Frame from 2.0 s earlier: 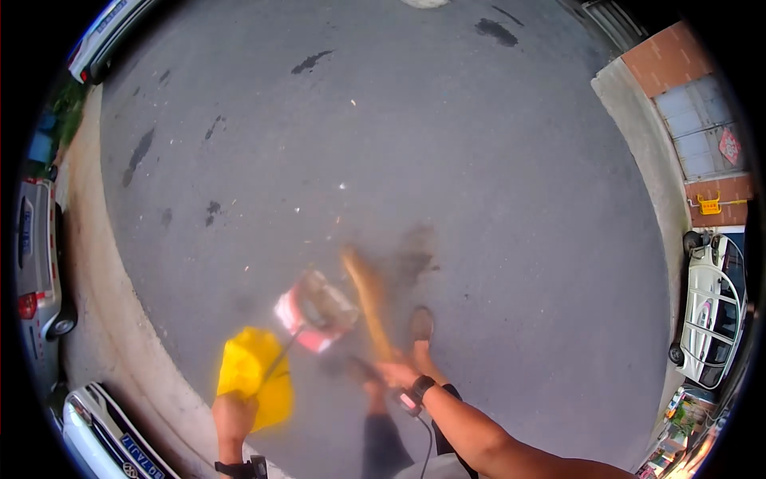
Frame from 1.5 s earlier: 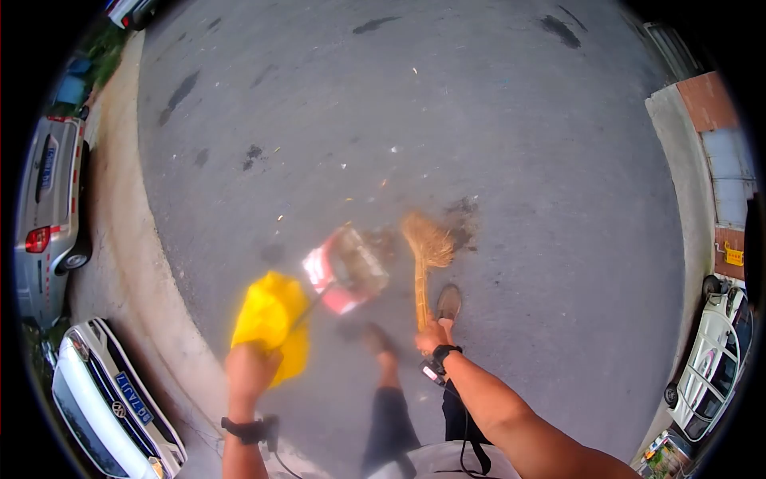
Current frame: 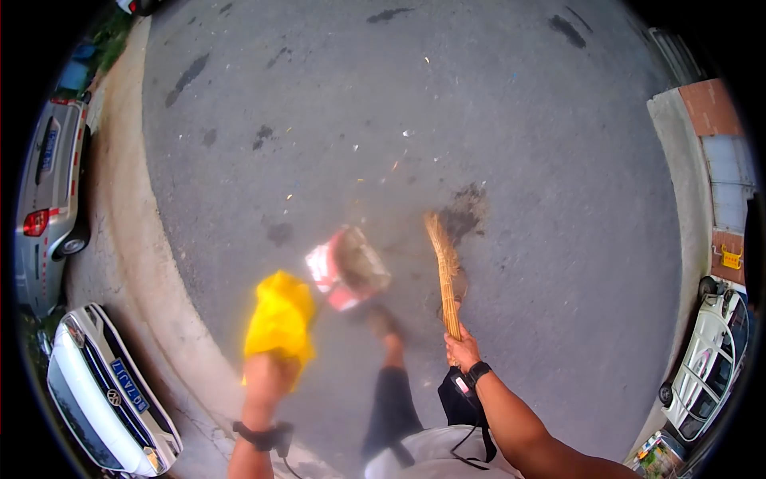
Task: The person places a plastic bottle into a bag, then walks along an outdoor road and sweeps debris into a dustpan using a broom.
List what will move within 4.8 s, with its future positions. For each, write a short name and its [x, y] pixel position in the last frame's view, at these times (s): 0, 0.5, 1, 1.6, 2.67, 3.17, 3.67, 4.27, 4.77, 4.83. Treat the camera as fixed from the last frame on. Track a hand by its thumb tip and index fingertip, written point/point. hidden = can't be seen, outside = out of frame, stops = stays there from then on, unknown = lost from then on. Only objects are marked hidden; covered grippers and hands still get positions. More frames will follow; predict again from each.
straw broom: [446, 266] [387, 279] [365, 292] [338, 287] [441, 173] [447, 102] [372, 169] [355, 186] [401, 152] [379, 184]
red and white long-handled dustpan: [348, 268] [340, 278] [332, 285] [306, 287] [352, 202] [342, 186] [322, 187] [304, 184] stops
yellow bag: [281, 321] [278, 334] [282, 353] [269, 354] [285, 268] [280, 264] [265, 261] [255, 255] stops
left hand: [291, 359]/[283, 360] [288, 367]/[280, 369] [280, 367]/[273, 372] [262, 364]/[257, 371] [257, 297]/[256, 310] [262, 283]/[256, 298] stops
right hand: [440, 337]/[443, 327] [423, 354]/[424, 335] [409, 353]/[413, 326] [392, 340]/[391, 318] [444, 239]/[444, 234] [477, 158]/[478, 146] [449, 212]/[443, 189] [429, 213]/[421, 194] [434, 216]/[438, 195] [424, 239]/[427, 218]

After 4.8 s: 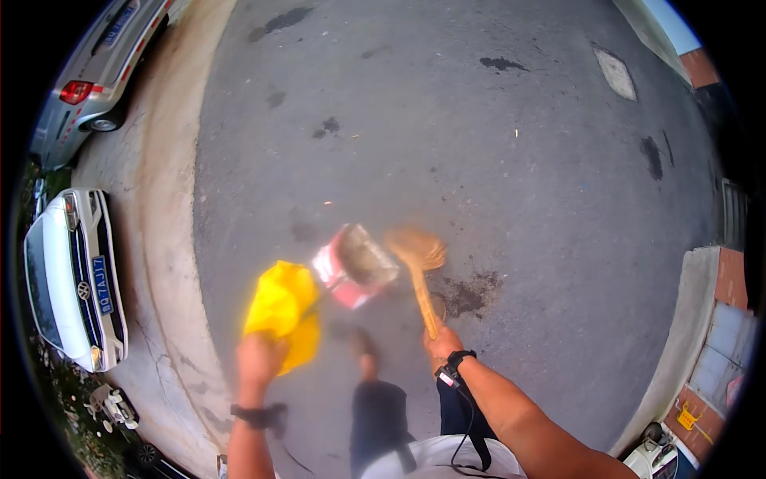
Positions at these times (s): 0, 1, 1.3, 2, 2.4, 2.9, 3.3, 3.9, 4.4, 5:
straw broom: [418, 265] [346, 311] [389, 289] [389, 317] [448, 300] [378, 261] [337, 311] [382, 318] [299, 327] [211, 224]
red and white long-handled dustpan: [354, 266] [308, 296] [299, 302] [305, 307] [316, 304] [296, 307] [285, 309] [262, 327] [237, 334] [204, 320]
yellow bag: [284, 314] [254, 334] [247, 344] [251, 353] [254, 347] [245, 349] [240, 347] [222, 367] [213, 377] [206, 382]
left hand: [280, 340]/[272, 342] [262, 365]/[256, 365] [250, 371]/[245, 371] [249, 372]/[242, 372] [248, 368]/[242, 370] [245, 366]/[240, 367] [244, 365]/[239, 365] [228, 388]/[224, 387] [220, 397]/[219, 399] [197, 389]/[202, 396]
right hand: [431, 336]/[442, 315] [371, 377]/[382, 357] [412, 364]/[425, 341] [423, 399]/[431, 378] [434, 356]/[439, 348] [398, 335]/[410, 314] [383, 370]/[387, 345] [375, 368]/[378, 367] [339, 390]/[344, 371] [240, 249]/[243, 231]

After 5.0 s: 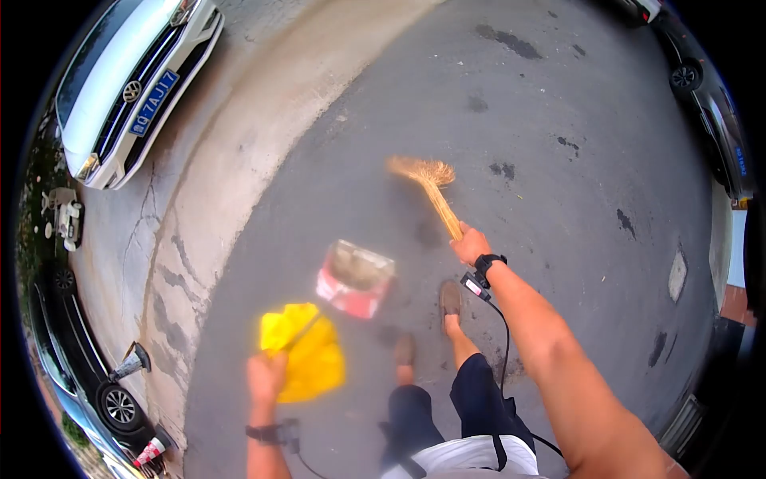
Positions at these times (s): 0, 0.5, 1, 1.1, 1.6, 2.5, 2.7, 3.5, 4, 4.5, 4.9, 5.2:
straw broom: [430, 187] [370, 260] [349, 164] [353, 187] [384, 255] [535, 242] [478, 237] [533, 205] [505, 229] [461, 212] [478, 214] [451, 199]
red and white long-handled dustpan: [356, 279] [332, 255] [321, 258] [317, 261] [314, 268] [445, 206] [462, 194] [483, 173] [477, 171] [465, 171] [435, 160] [397, 153]
yellow bag: [303, 351] [292, 322] [283, 326] [282, 327] [280, 329] [373, 232] [394, 194] [422, 198] [409, 181] [398, 171] [380, 175] [346, 172]
left hand: [284, 354]/[278, 362] [284, 341]/[279, 347] [282, 343]/[277, 349] [282, 343]/[277, 349] [283, 344]/[278, 350] [386, 252]/[369, 257] [402, 231]/[383, 236] [409, 195]/[392, 196] [405, 198]/[387, 199] [403, 199]/[385, 201] [403, 203]/[384, 205] [368, 203]/[351, 207]
right hand: [454, 243]/[461, 226] [421, 308]/[422, 291] [382, 201]/[384, 193] [396, 222]/[396, 216] [459, 315]/[458, 288] [524, 282]/[521, 284] [481, 287]/[477, 287] [522, 262]/[526, 253] [520, 303]/[521, 290] [483, 276]/[477, 271] [464, 263]/[465, 264] [470, 269]/[467, 272]

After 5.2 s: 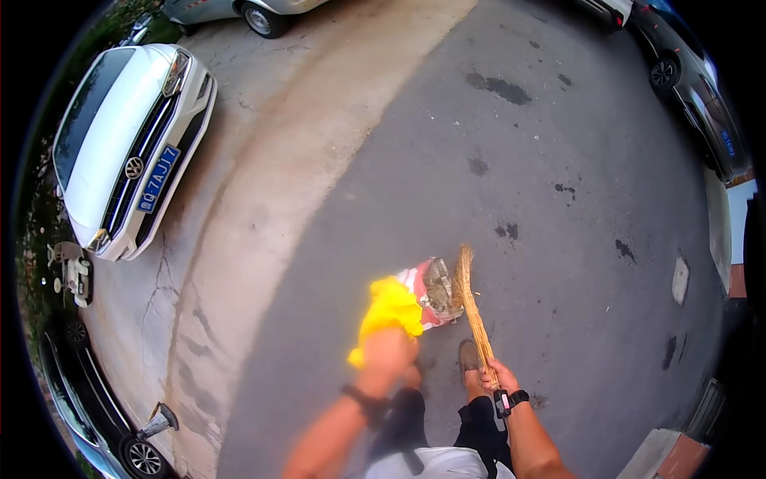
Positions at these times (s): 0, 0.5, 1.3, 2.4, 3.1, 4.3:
straw broom: [469, 299] [479, 296] [456, 195] [367, 94] [467, 71] [527, 75]
red and white long-handled dustpan: [429, 293] [368, 284] [316, 228] [298, 113] [377, 48] [463, 11]
yellow bag: [389, 314] [325, 315] [268, 306] [250, 160] [346, 53] outside
left hand: [412, 342]/[397, 343] [347, 336]/[336, 340] [257, 304]/[251, 317] [230, 160]/[230, 171] [321, 36]/[310, 49] outside
right hand: [488, 357]/[486, 358] [470, 328]/[469, 334] [474, 258]/[474, 263] [382, 121]/[386, 123] [484, 81]/[486, 89] [521, 85]/[529, 91]

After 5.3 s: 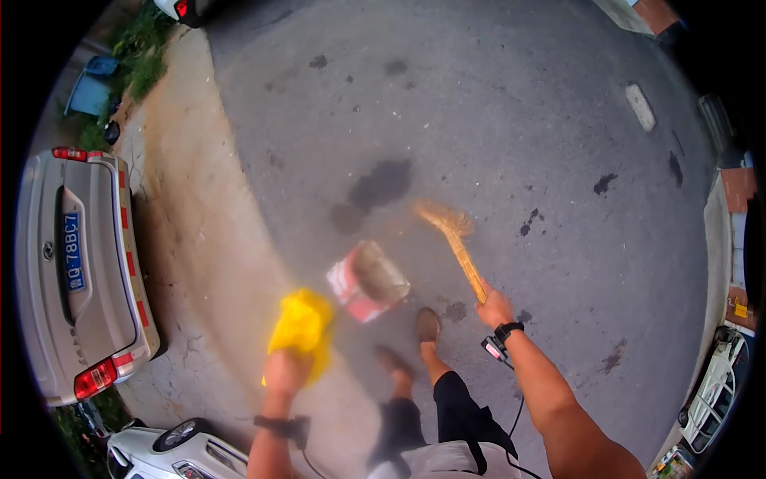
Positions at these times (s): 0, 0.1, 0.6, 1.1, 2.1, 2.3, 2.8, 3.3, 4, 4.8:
straw broom: [454, 237] [465, 214] [401, 295] [385, 293] [284, 290] [244, 283] [170, 302] [155, 363] [160, 402] [164, 427]
red and white long-handled dustpan: [367, 281] [370, 280] [355, 282] [325, 305] [188, 375] [170, 380] [157, 392] [164, 418] [175, 449] [168, 448]
yellow bag: [300, 334] [303, 334] [298, 327] [280, 339] [203, 419] [192, 425] [180, 425] [187, 444] [185, 458] [175, 459]
left hand: [307, 356]/[299, 357] [308, 355]/[300, 357] [309, 355]/[299, 357] [307, 362]/[297, 360] [211, 424]/[219, 427] [193, 423]/[202, 427] [177, 424]/[185, 430] [185, 447]/[193, 450] [185, 461]/[191, 464] [172, 457]/[175, 459]
right hand: [477, 305]/[483, 278] [474, 281]/[479, 258] [453, 369]/[452, 343] [427, 352]/[424, 332] [340, 353]/[341, 346] [292, 328]/[292, 321] [188, 307]/[187, 303] [151, 352]/[153, 346] [149, 388]/[151, 386] [162, 418]/[163, 416]

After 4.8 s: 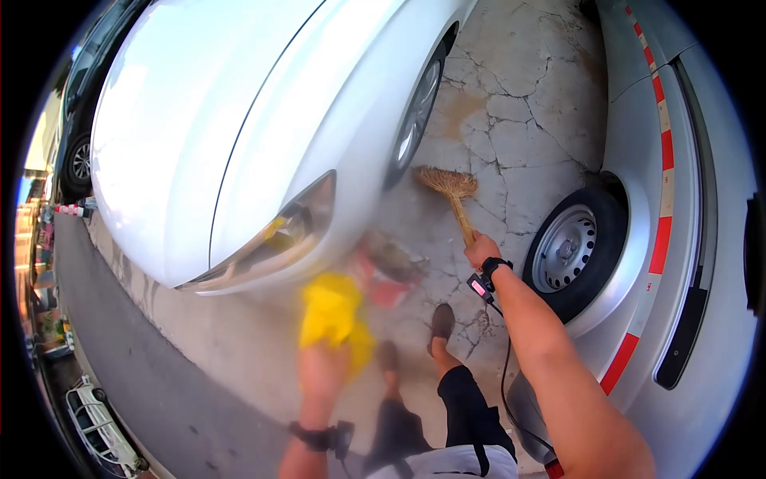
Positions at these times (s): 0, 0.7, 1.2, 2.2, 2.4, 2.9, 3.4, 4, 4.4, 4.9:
straw broom: [452, 194] [477, 230] [442, 274] [457, 262] [465, 258] [440, 276] [443, 274] [473, 189] [453, 272] [507, 255]
red and white long-handled dustpan: [387, 268] [406, 256] [418, 255] [439, 237] [436, 238] [414, 253] [414, 262] [414, 263] [416, 265] [417, 279]
yellow bag: [335, 321] [339, 324] [354, 320] [371, 295] [364, 298] [358, 305] [339, 328] [341, 320] [342, 325] [344, 333]
left hand: [344, 347]/[332, 348] [336, 347]/[326, 350] [348, 354]/[336, 357] [368, 328]/[355, 326] [366, 329]/[353, 327] [361, 341]/[348, 339] [343, 350]/[331, 348] [341, 352]/[329, 350] [337, 351]/[323, 352] [335, 355]/[321, 356]
right hand: [466, 254]/[467, 247] [498, 302]/[502, 278] [480, 343]/[476, 327] [483, 313]/[475, 311] [500, 318]/[494, 310] [481, 332]/[475, 323] [464, 334]/[460, 325] [483, 244]/[483, 238] [483, 345]/[478, 335] [497, 310]/[494, 311]

